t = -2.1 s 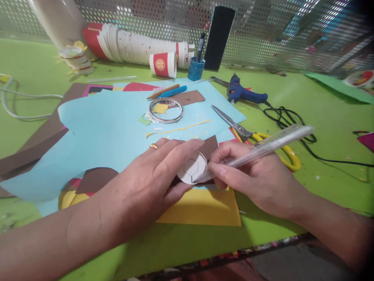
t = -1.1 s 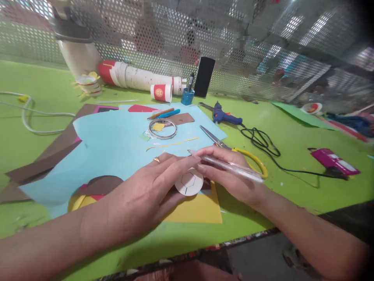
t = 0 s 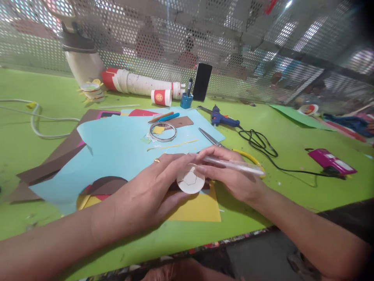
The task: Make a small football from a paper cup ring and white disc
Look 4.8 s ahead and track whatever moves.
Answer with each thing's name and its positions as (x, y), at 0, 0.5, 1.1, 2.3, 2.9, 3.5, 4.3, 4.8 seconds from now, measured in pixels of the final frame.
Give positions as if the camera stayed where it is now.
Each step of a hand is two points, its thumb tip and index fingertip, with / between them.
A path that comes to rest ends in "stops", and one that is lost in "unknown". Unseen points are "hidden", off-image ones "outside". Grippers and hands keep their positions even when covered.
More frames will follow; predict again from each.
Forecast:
paper cup ring with white disc: (191, 179) (187, 175) (186, 170) (180, 175) stops
left hand: (189, 191)/(200, 161) (186, 187)/(186, 164) (184, 181)/(185, 154) (176, 185)/(179, 170) (175, 184)/(179, 170) (175, 184)/(178, 171) (179, 183)/(179, 172) (179, 183)/(178, 172)
right hand: (195, 168)/(198, 163) (196, 168)/(197, 164) (195, 169)/(197, 163) (198, 168)/(196, 173) (196, 171)/(196, 175) (199, 177)/(198, 181) stops

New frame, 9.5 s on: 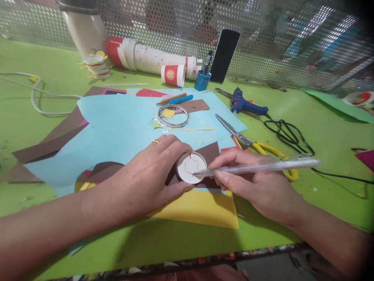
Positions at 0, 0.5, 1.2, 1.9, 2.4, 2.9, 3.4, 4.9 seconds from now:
right hand: (215, 173)/(210, 173) (216, 178)/(211, 180) (215, 178)/(211, 180) (216, 177)/(211, 178) (217, 182)/(213, 185) (216, 181)/(213, 183) (216, 183)/(213, 186) (217, 176)/(214, 178)

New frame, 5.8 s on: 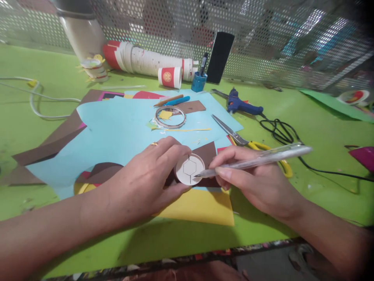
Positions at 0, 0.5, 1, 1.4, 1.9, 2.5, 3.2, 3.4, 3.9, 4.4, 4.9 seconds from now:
clear silver pen: (253, 162) (262, 152) (246, 163) (244, 164) (243, 166) (255, 167) (250, 159) (245, 150) (248, 161) (245, 162) (244, 162)
left hand: (185, 179)/(192, 163) (181, 176)/(192, 162) (184, 176)/(189, 170) (185, 176)/(192, 166) (185, 180)/(190, 160) (175, 180)/(189, 146) (181, 178)/(190, 147) (181, 177)/(191, 149) stops
right hand: (214, 169)/(212, 172) (224, 146)/(214, 150) (213, 157)/(204, 149) (211, 161)/(201, 151) (211, 161)/(201, 151) (215, 160)/(205, 155) (214, 160)/(206, 156) (214, 157)/(211, 161) (209, 161)/(205, 174) (206, 161)/(206, 172) (205, 163)/(207, 174)

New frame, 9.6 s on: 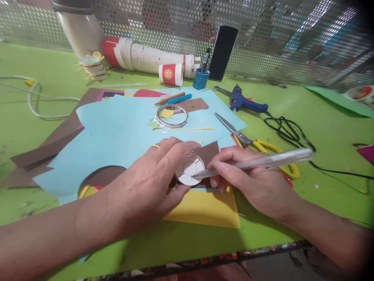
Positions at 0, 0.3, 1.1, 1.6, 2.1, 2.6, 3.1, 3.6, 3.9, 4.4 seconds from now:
paper cup ring with white disc: (190, 169) (190, 170) (191, 170) (191, 171) (192, 172) (193, 173) (193, 172) (199, 176) (201, 166) (201, 172)
clear silver pen: (252, 165) (252, 167) (253, 166) (254, 168) (256, 170) (257, 171) (288, 152) (250, 163) (254, 156) (267, 165)
left hand: (183, 177)/(200, 151) (184, 178)/(200, 151) (187, 178)/(202, 153) (186, 177)/(202, 152) (190, 179)/(204, 153) (193, 180)/(204, 156) (185, 178)/(201, 150) (195, 182)/(214, 155) (197, 189)/(204, 144) (205, 188)/(213, 159)
right hand: (212, 165)/(213, 177) (211, 167)/(212, 180) (212, 166)/(212, 178) (210, 170)/(212, 182) (211, 173)/(214, 185) (210, 174)/(215, 190) (245, 134)/(230, 140) (206, 165)/(204, 152) (211, 157)/(212, 144) (225, 160)/(218, 149)

